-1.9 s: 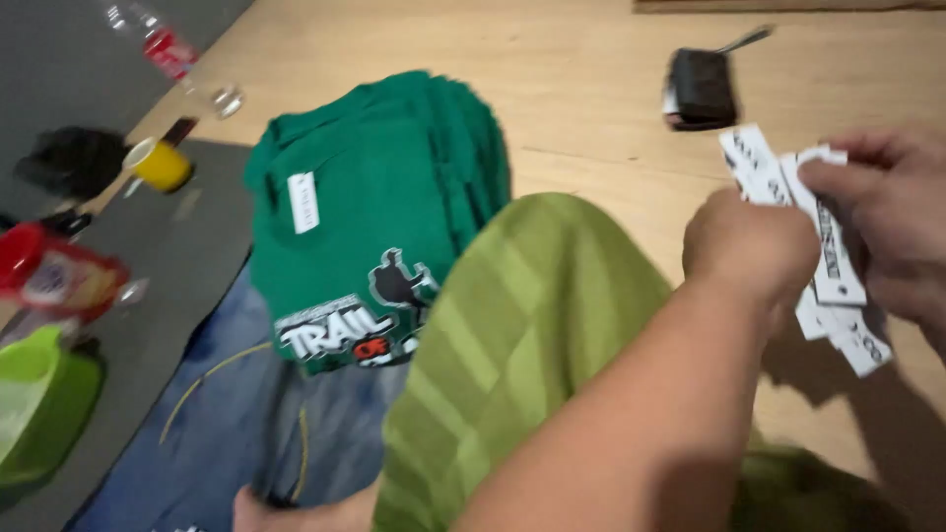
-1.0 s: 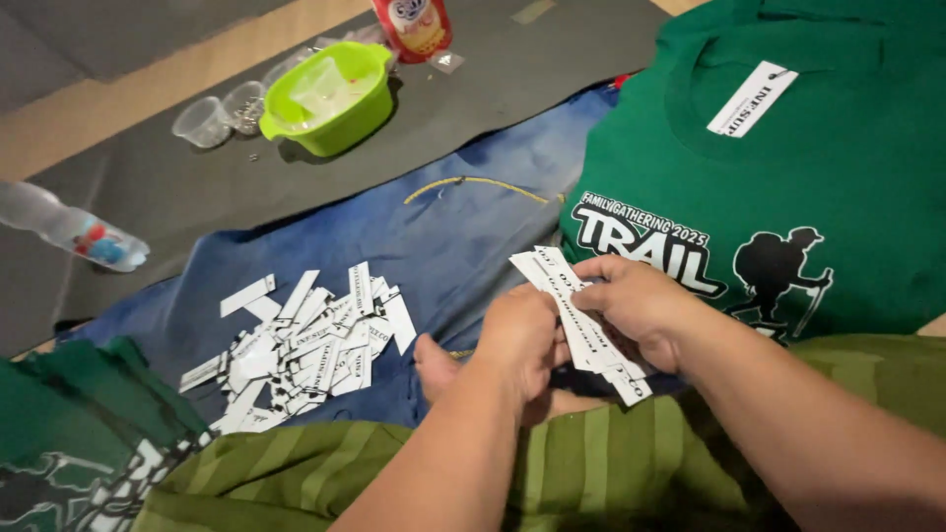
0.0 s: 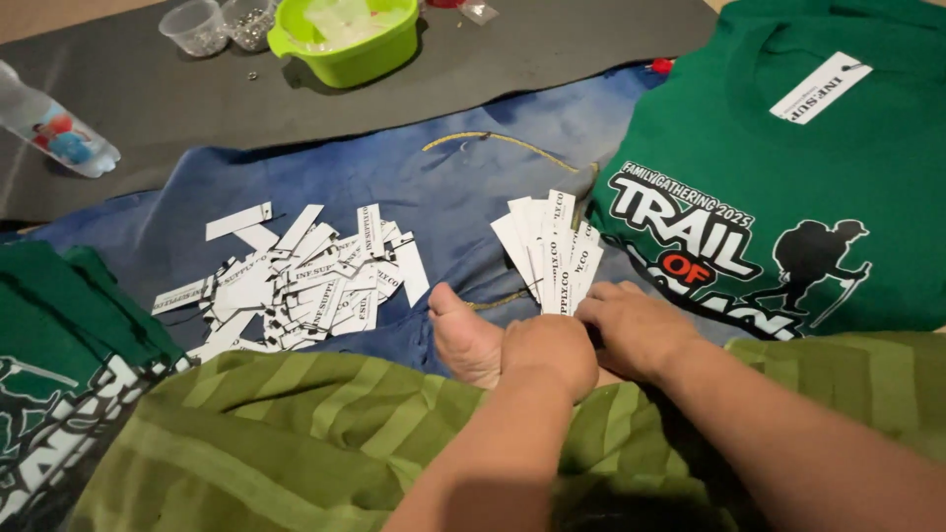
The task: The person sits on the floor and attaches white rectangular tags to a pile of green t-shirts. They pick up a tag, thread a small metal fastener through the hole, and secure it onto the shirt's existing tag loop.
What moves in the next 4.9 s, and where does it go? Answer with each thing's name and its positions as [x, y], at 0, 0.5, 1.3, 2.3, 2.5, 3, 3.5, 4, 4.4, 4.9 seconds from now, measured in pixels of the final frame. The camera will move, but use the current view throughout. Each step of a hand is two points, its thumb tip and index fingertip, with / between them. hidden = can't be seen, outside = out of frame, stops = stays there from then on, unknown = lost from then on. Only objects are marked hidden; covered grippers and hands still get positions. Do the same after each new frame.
bunch of white tags: [550, 254] [560, 283] [602, 309] [611, 299] [590, 279] [577, 239] [556, 266] [535, 309] [519, 291] [532, 270]
tangle of black strings: hidden hidden hidden hidden hidden hidden [548, 256] [510, 282] stops
left hand: [574, 342]/[571, 353] [600, 372]/[586, 379] [585, 379]/[572, 374] [530, 295]/[516, 283] [547, 292]/[531, 284] [536, 298]/[525, 290] [552, 292]/[547, 278] [508, 319]/[499, 286] [534, 328]/[525, 286] [531, 322]/[527, 284]
right hand: [599, 356]/[583, 327] [610, 348]/[608, 343] [631, 373]/[653, 360] [602, 289]/[617, 261] [562, 325]/[602, 257] [605, 287]/[598, 272] [576, 252]/[596, 178] [561, 283]/[563, 246] [536, 304]/[542, 301] [529, 310]/[527, 307]

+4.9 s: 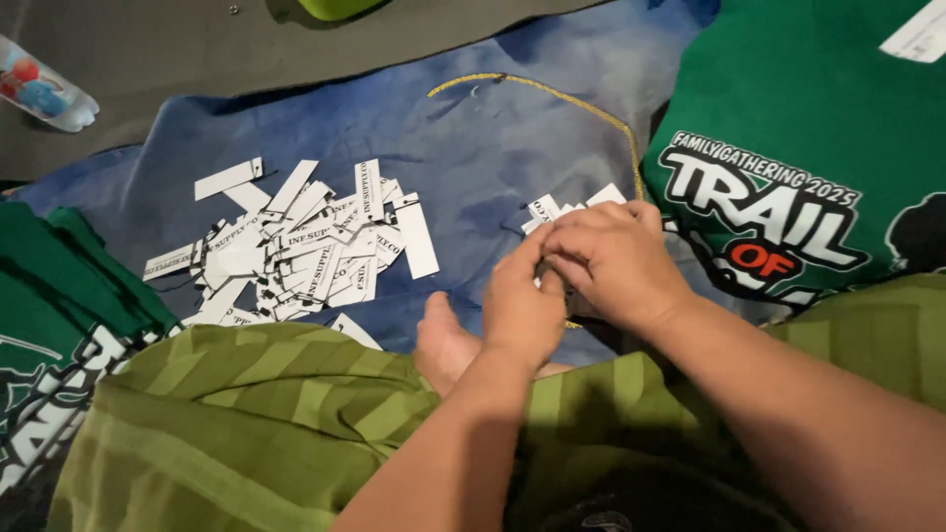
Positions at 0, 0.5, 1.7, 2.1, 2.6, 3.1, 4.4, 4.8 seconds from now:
bunch of white tags: [569, 214] [615, 238] stops
tangle of black strings: [531, 228] [531, 228] [532, 249] [577, 256] hidden hidden [617, 262] [614, 270]
left hand: [552, 273]/[548, 230] [548, 250]/[519, 210] [517, 253]/[520, 239] [502, 253]/[477, 209] [634, 320]/[617, 297] [632, 304]/[622, 288] [619, 297]/[609, 238] [596, 239]/[611, 238]
right hand: [550, 260]/[549, 256] [619, 219]/[603, 209] [671, 218]/[644, 215] [695, 190]/[677, 182] [612, 225]/[603, 208] [607, 228]/[598, 213] [631, 217]/[626, 200] [650, 194]/[656, 176]

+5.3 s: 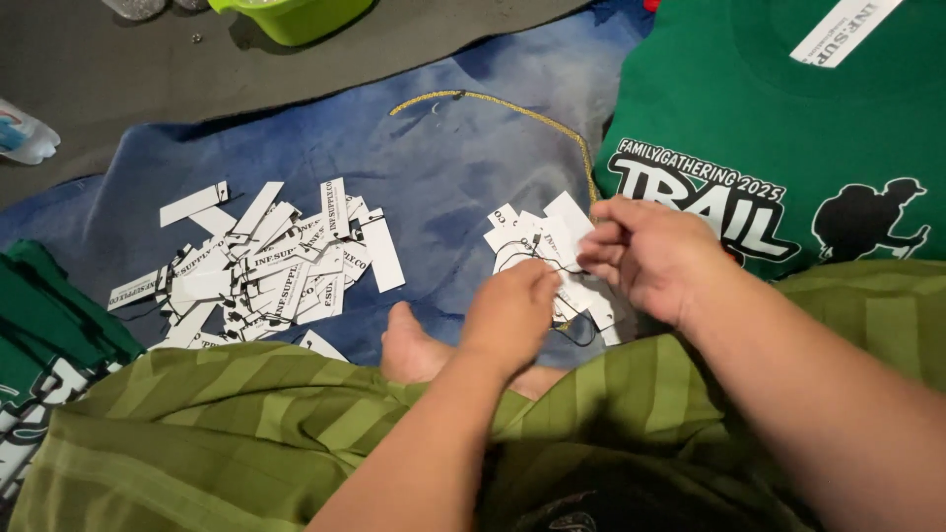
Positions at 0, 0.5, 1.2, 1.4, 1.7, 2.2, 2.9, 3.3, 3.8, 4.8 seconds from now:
tangle of black strings: [550, 284] [540, 266] [540, 266] [540, 266] [540, 266] [540, 266] hidden hidden hidden hidden
white printed tag: hidden hidden [505, 213] [520, 229] [517, 233] [518, 229] [558, 263] [549, 268] [524, 212] [555, 228]
left hand: [550, 279]/[553, 288] [472, 252]/[477, 243] [501, 248]/[496, 252] [491, 262]/[490, 242] [494, 282]/[480, 262] [503, 277]/[482, 278] [512, 270]/[514, 251] [530, 306]/[513, 265] [517, 255]/[520, 265] [531, 272]/[530, 284]
right hand: [613, 201]/[598, 210] [617, 225]/[591, 223] [606, 234]/[605, 223] [600, 238]/[595, 234] [595, 252]/[587, 249] [592, 259]/[581, 261] [601, 226]/[594, 217] [581, 272]/[575, 271] [585, 221]/[579, 210] [587, 213]/[582, 204]

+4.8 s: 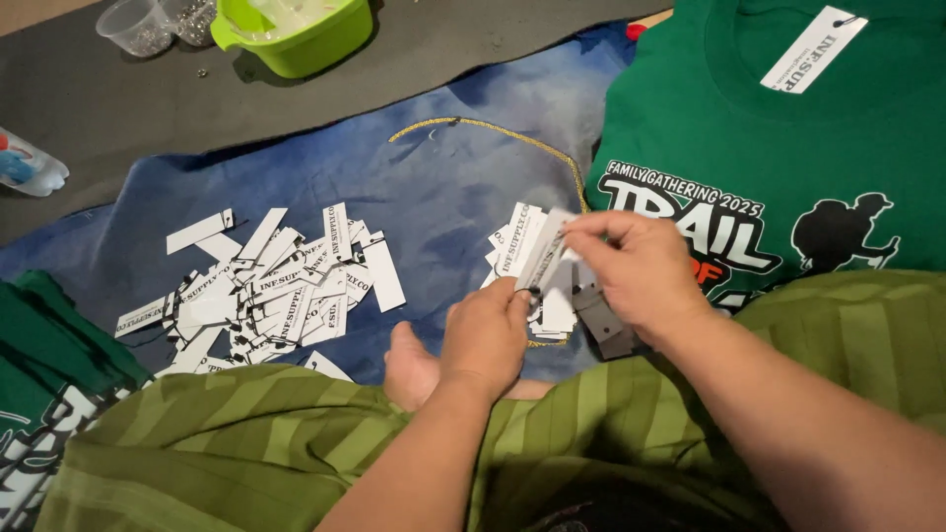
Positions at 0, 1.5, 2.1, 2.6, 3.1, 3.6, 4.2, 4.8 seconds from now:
white printed tag: [545, 254] [532, 338] [546, 345] [547, 345] [554, 336] [552, 329] [552, 339] [505, 321]
left hand: [523, 298]/[523, 309] [516, 293]/[520, 294] [516, 303]/[534, 291] [521, 312]/[541, 291] [526, 300]/[531, 284] [527, 296]/[536, 287] [506, 289]/[521, 293] [511, 292]/[515, 280]
right hand: [575, 240]/[570, 231] [535, 289]/[526, 286] [540, 302]/[545, 310] [540, 310]/[548, 311] [553, 291]/[553, 302] [545, 302]/[547, 278] [531, 301]/[538, 312] [578, 264]/[584, 277]

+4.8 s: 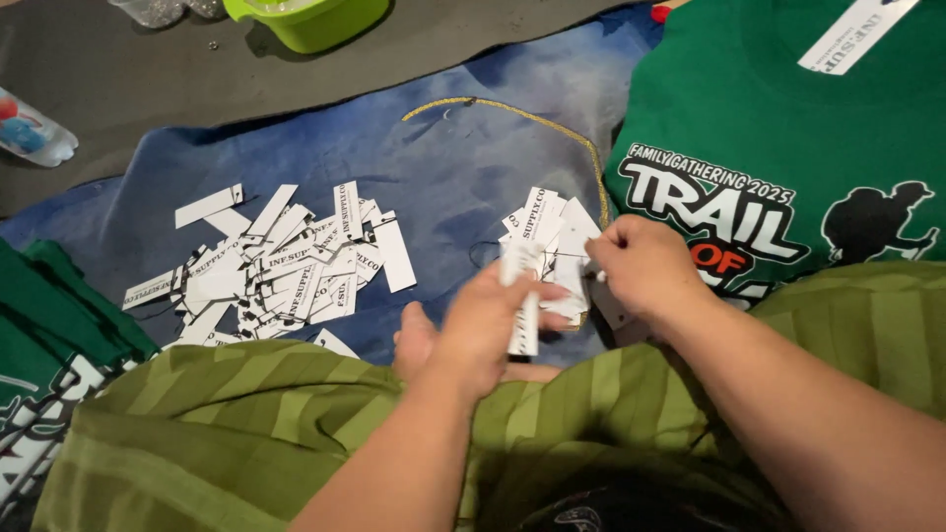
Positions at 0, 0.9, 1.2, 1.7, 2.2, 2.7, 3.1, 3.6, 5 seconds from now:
white printed tag: [522, 303] [528, 303] [528, 300] [542, 305] [524, 304] [528, 321] stops
left hand: [530, 274]/[533, 262] [527, 266]/[544, 260] [527, 269]/[544, 266] [529, 251]/[551, 269] [516, 268]/[522, 253] [539, 263]/[546, 262] [530, 256]/[543, 269] [534, 250]/[547, 270] [534, 264]/[536, 267]
right hand: [598, 248]/[603, 263] [548, 273]/[531, 250] [551, 272]/[551, 279] [565, 269]/[555, 280] [551, 270]/[553, 275] [538, 281]/[531, 292] [551, 278]/[549, 278] [539, 273]/[537, 277] [542, 276]/[540, 285]

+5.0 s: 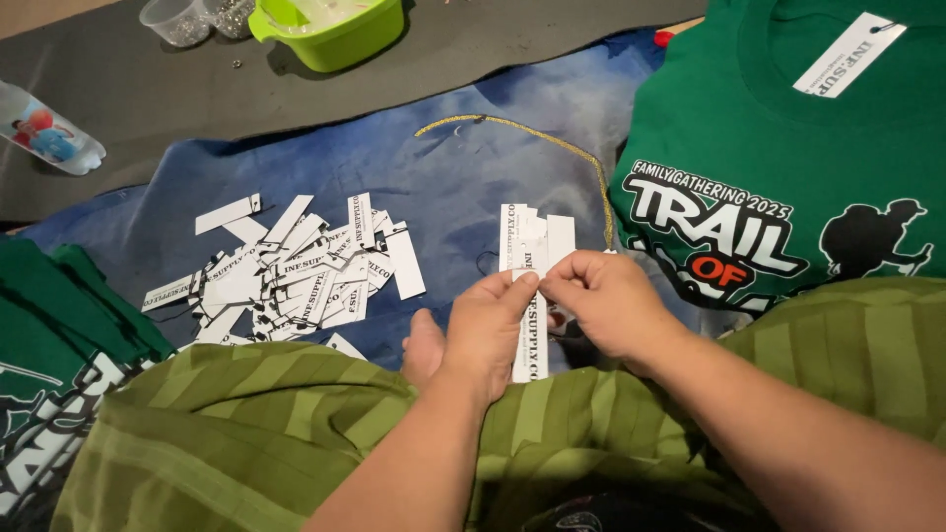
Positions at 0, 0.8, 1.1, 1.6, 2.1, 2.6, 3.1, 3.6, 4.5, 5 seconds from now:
white printed tag: [531, 328] [528, 325] [528, 336] [529, 327] [534, 335] [543, 330] [549, 335] [552, 333] [272, 310] [272, 310]
left hand: [536, 277]/[538, 280] [522, 275]/[530, 282] [534, 273]/[557, 297] [512, 270]/[534, 279] [544, 292]/[542, 288] [529, 272]/[529, 280] [532, 286]/[535, 280] [538, 284]/[532, 282] [494, 278]/[450, 259] [522, 294]/[496, 279]
right hand: [544, 289]/[542, 298] [555, 285]/[555, 293] [538, 292]/[538, 300] [543, 299]/[535, 301] [552, 281]/[545, 283] [541, 298]/[537, 287] [541, 297]/[539, 296] [551, 292]/[564, 305] [566, 294]/[562, 289] [563, 307]/[561, 300]

